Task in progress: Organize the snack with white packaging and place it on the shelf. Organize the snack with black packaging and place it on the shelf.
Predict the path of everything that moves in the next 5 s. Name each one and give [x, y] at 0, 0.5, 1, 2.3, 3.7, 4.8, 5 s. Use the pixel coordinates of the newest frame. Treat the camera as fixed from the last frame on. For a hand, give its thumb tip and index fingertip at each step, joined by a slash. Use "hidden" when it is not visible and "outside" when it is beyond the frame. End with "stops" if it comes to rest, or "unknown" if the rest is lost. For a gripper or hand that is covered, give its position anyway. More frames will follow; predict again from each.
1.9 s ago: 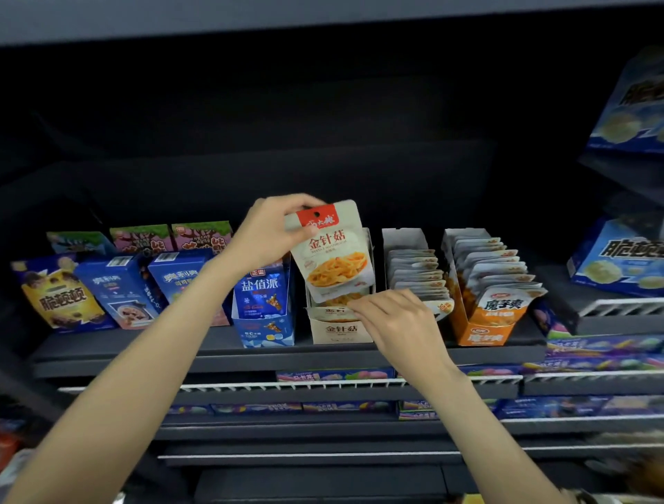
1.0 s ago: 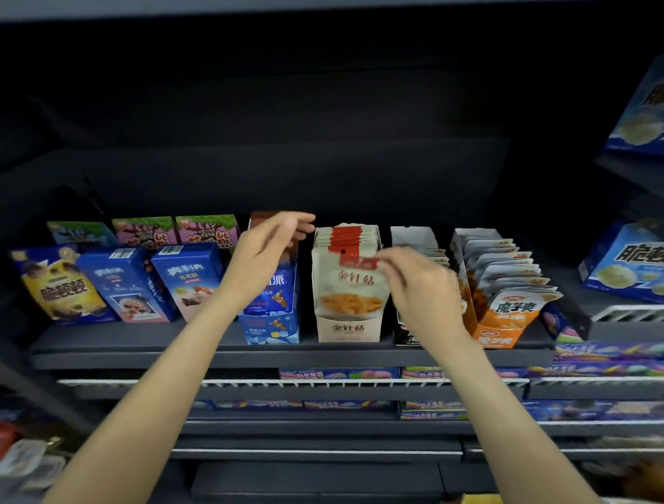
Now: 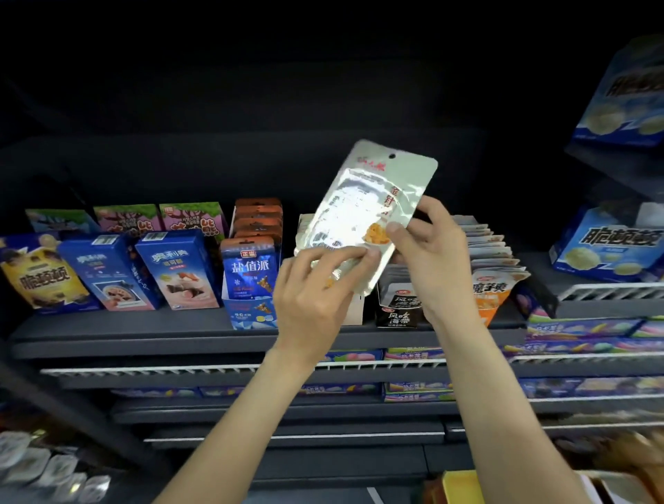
white enoki mushroom snack pouch: [365, 211] [379, 215] [360, 230] [331, 274] stops
black-label kelp snack packet: hidden hidden hidden hidden [413, 228] [422, 213] [422, 218]
left hand: [358, 255]/[372, 242] [361, 268]/[366, 254] [311, 256]/[308, 246] [312, 305]/[318, 291] [390, 242]/[390, 234] [355, 218]/[361, 212] [353, 225]/[357, 220]
right hand: [388, 222]/[394, 200] [403, 223]/[407, 201] [398, 208]/[400, 193] [369, 224]/[374, 218] [412, 228]/[409, 228] [459, 192]/[454, 199] [465, 196]/[456, 199]

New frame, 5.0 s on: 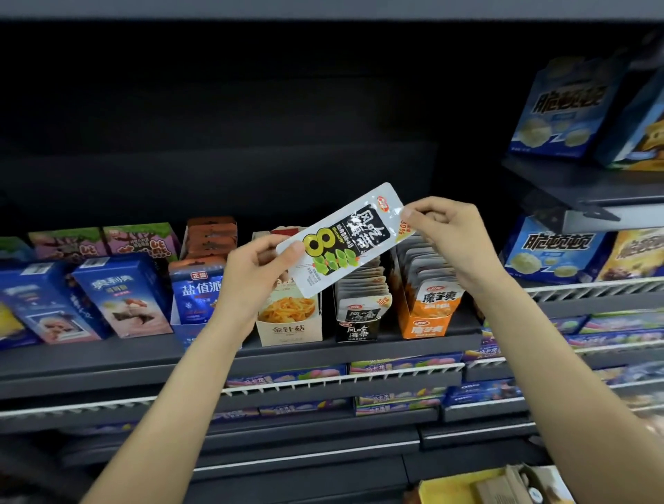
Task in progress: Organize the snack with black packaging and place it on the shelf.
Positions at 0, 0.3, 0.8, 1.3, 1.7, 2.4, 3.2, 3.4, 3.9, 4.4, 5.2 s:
black-label kelp snack packet: [345, 239] [345, 235] [336, 234] [362, 210] [385, 188] [348, 235] [342, 232] stops
black-label kelp snack packet: hidden hidden hidden hidden hidden hidden [358, 247] [353, 244] [357, 232] [377, 197] [344, 237]
left hand: [297, 243]/[301, 238] [303, 269]/[310, 255] [298, 277]/[302, 263] [306, 222]/[309, 217] [345, 252]/[348, 235] [343, 266]/[351, 247] [345, 266]/[349, 254] [344, 267]/[348, 254] [344, 261]/[349, 249] [325, 234]/[327, 219] [290, 259]/[299, 257]
right hand: [406, 210]/[398, 213] [410, 198]/[400, 206] [406, 213]/[403, 198] [418, 187]/[417, 183] [417, 169]/[415, 170] [352, 209]/[353, 215] [360, 242]/[357, 239] [361, 234]/[351, 235] [368, 210]/[363, 205] [424, 176]/[423, 172] [411, 217]/[396, 206]

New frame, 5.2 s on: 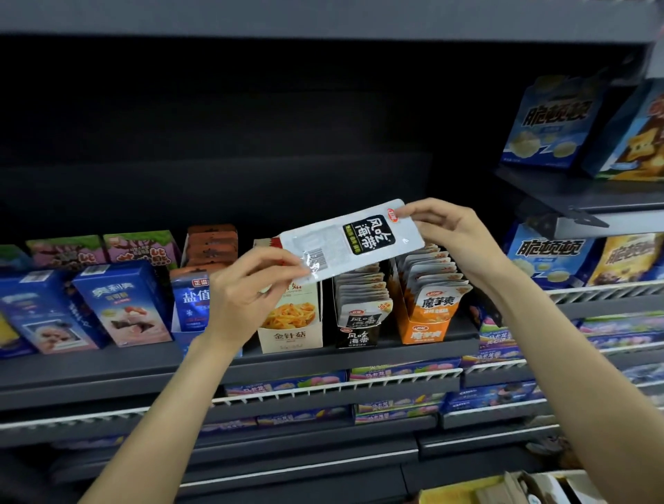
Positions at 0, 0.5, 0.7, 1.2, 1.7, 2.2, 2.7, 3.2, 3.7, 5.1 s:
black-label kelp snack packet: [353, 241] [352, 246] [368, 231] [399, 191] [358, 221] [345, 239] [346, 234] stops
left hand: [295, 265]/[303, 263] [298, 270]/[308, 268] [310, 257]/[308, 252] [328, 243]/[333, 236] [348, 272]/[345, 258] [346, 272]/[343, 260] [345, 271]/[344, 261] [344, 272]/[342, 265] [343, 271]/[344, 259] [301, 277]/[307, 276]
right hand: [411, 224]/[397, 213] [413, 225]/[402, 209] [416, 208]/[411, 199] [448, 175]/[443, 173] [375, 195]/[371, 200] [346, 223]/[358, 212] [368, 256]/[365, 253] [362, 245]/[355, 245] [367, 231]/[369, 231] [399, 234]/[395, 219]

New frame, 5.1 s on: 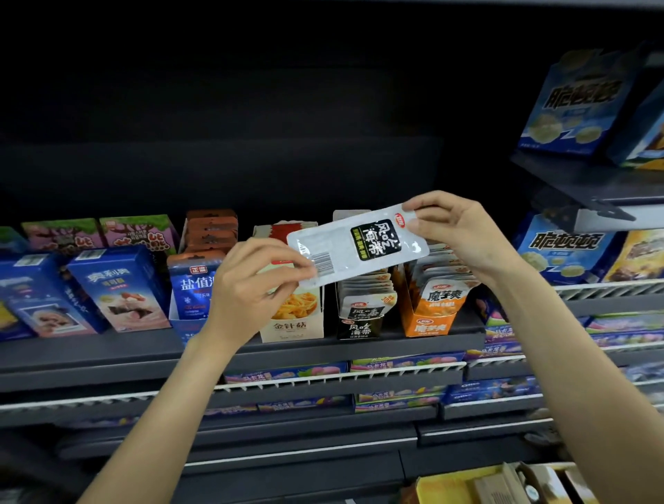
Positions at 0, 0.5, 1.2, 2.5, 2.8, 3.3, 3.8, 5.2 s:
black-label kelp snack packet: [358, 245] [348, 242] [383, 192] [345, 227] stops
black-label kelp snack packet: hidden hidden hidden [348, 237] [348, 237] [362, 209] [308, 272] [330, 213]
left hand: [301, 267]/[307, 267] [297, 269]/[293, 276] [340, 242]/[343, 232] [343, 262]/[343, 256] [340, 257]/[341, 247] [318, 237]/[315, 222] [297, 264]/[297, 260] [304, 222]/[306, 211]
right hand: [406, 223]/[403, 207] [407, 213]/[403, 201] [425, 173]/[428, 170] [364, 234]/[352, 232] [359, 227]/[349, 223] [417, 188]/[414, 179] [398, 200]/[393, 205] [404, 188]/[411, 187]

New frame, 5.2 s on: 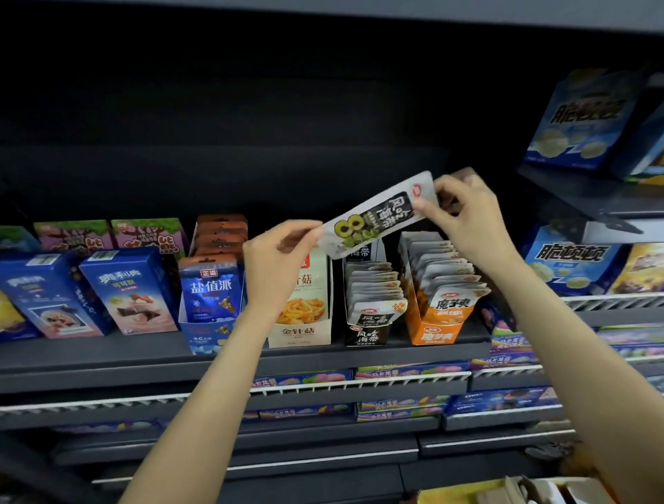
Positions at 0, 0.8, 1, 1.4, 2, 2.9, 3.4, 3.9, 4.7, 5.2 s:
black-label kelp snack packet: [378, 216] [363, 233] [360, 234] [370, 225] stops
black-label kelp snack packet: hidden hidden hidden hidden [371, 266] [396, 217] [389, 227] [356, 230] [355, 232] [376, 231]
left hand: [318, 228]/[320, 217] [358, 268]/[358, 267] [356, 268]/[357, 267] [355, 268]/[355, 267] [356, 270]/[356, 272] [356, 261]/[356, 259] [333, 237]/[343, 235] [317, 254]/[326, 250] [302, 266]/[320, 255] [325, 248]/[328, 235]
right hand: [417, 197]/[423, 196] [362, 225]/[365, 225] [360, 227]/[376, 213] [369, 234]/[373, 229] [367, 257]/[365, 256] [427, 186]/[425, 183] [418, 185]/[418, 182] [405, 207]/[387, 197] [421, 211]/[402, 192] [415, 194]/[415, 196]

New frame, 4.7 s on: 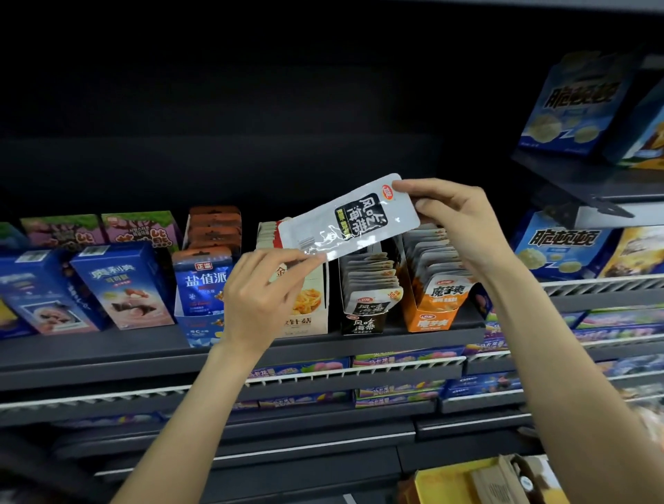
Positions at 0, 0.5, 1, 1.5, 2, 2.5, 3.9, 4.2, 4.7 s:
black-label kelp snack packet: [350, 221] [370, 220] [399, 181] [357, 234] [357, 242] [357, 242] [357, 242] [357, 242] hidden
black-label kelp snack packet: hidden hidden hidden hidden hidden [369, 261] [394, 212] [384, 234] [368, 223]
left hand: [297, 257]/[315, 246] [320, 239]/[323, 225] [312, 229]/[321, 218] [349, 264]/[352, 256] [347, 265]/[350, 260] [348, 265]/[351, 261] [337, 233]/[337, 225] [327, 248]/[328, 244] [322, 282]/[324, 273]
right hand: [415, 199]/[396, 180] [410, 182]/[410, 184] [438, 162]/[441, 155] [360, 207]/[359, 211] [360, 224]/[367, 215] [370, 234]/[353, 226] [440, 182]/[435, 178] [428, 194]/[426, 199] [423, 208]/[420, 189]

